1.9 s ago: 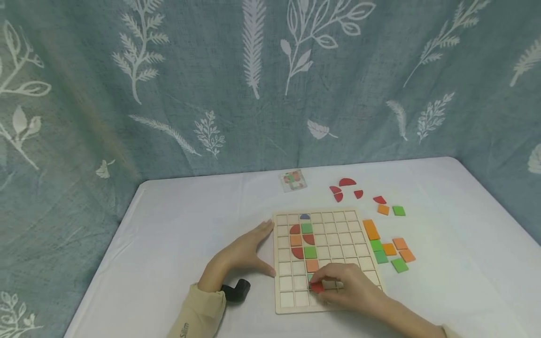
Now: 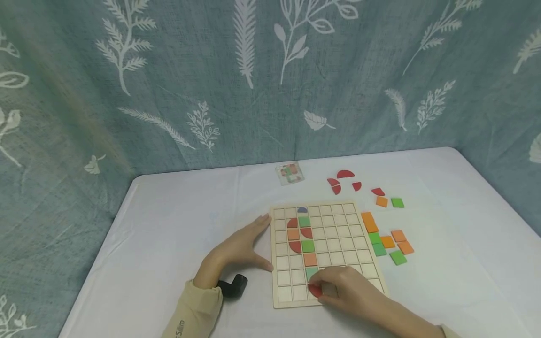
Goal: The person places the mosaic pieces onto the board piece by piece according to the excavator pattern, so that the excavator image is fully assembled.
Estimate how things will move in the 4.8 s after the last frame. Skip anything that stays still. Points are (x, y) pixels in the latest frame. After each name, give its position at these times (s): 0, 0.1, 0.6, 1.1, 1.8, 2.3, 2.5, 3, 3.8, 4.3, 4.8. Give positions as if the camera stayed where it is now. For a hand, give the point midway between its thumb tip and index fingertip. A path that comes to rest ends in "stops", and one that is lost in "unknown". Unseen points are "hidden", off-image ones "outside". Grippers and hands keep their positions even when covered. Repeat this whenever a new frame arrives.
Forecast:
salmon-orange square tile: (398, 236) (398, 236) (398, 236) (398, 236) (398, 236) (398, 236) (398, 236) (398, 235) (397, 231) (376, 220) (328, 210)
right hand: (302, 289) (301, 289) (304, 292) (305, 290) (348, 220) (373, 206) (378, 206) (380, 229) (382, 228) (361, 217) (316, 208)

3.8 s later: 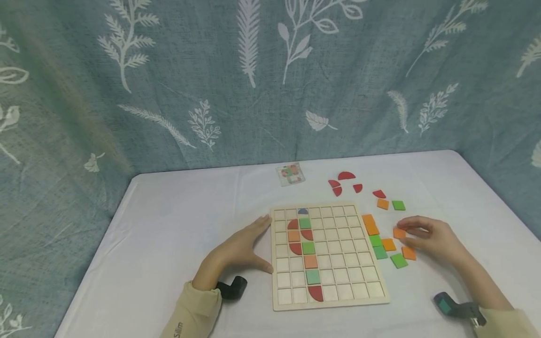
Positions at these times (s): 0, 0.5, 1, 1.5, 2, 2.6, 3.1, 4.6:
salmon-orange square tile: (399, 233) (377, 222) (329, 211) (316, 212) stops
right hand: (384, 230) (363, 219) (317, 209) (303, 209) (302, 211) (300, 212) (320, 206) (367, 248)

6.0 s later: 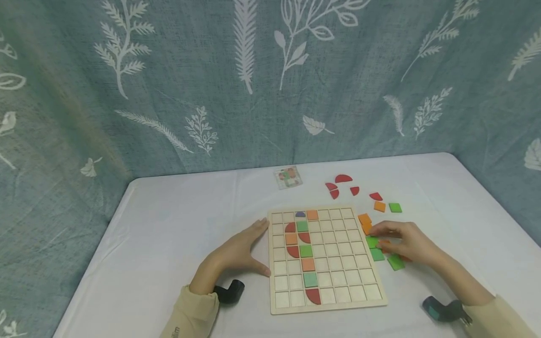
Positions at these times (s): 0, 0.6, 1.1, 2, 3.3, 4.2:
bright green square tile: (372, 241) (373, 240) (372, 230) (322, 221) (314, 225) (314, 226)
right hand: (358, 238) (360, 239) (360, 229) (310, 220) (300, 226) (346, 233)

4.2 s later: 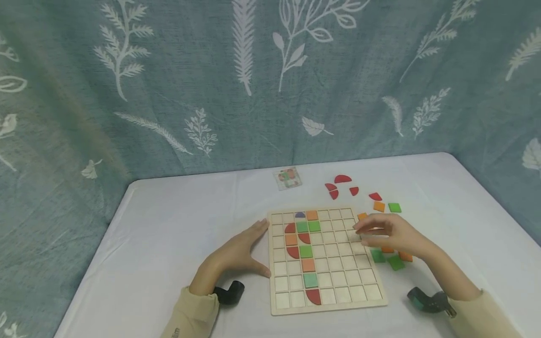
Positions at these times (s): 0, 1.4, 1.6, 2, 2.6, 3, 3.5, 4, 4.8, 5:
bright green square tile: (396, 263) (396, 263) (396, 263) (396, 263) (395, 254) (374, 243) (333, 227) (320, 234) (317, 239) (318, 239)
right hand: (345, 234) (381, 261) (381, 262) (384, 265) (381, 252) (361, 240) (323, 226) (307, 232) (304, 238) (305, 238)

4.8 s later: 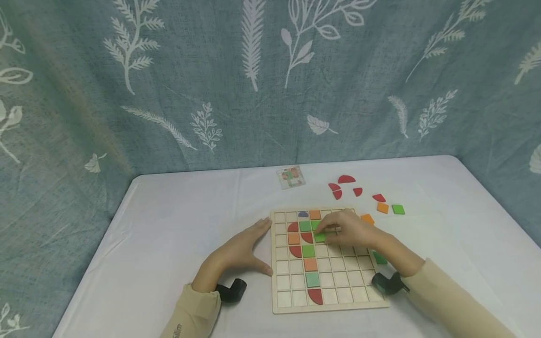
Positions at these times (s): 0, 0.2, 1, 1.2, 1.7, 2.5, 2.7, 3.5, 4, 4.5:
right hand: (307, 236) (308, 236) (307, 238) (306, 234) (324, 230) (366, 247) (366, 248) (364, 252) stops

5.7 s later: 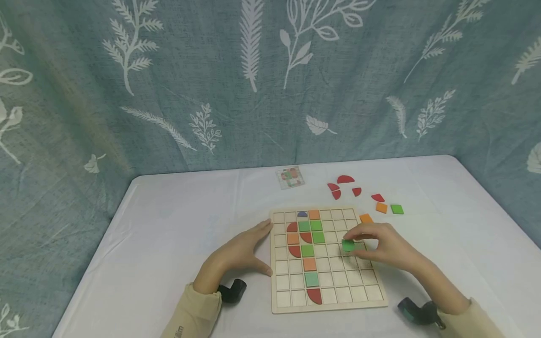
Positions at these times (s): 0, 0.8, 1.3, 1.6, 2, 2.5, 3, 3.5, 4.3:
sea-green square tile: (348, 245) (320, 248) stops
right hand: (335, 245) (306, 247) (305, 249) (304, 248) (304, 243) (322, 226) (336, 191) (328, 179) (325, 178)

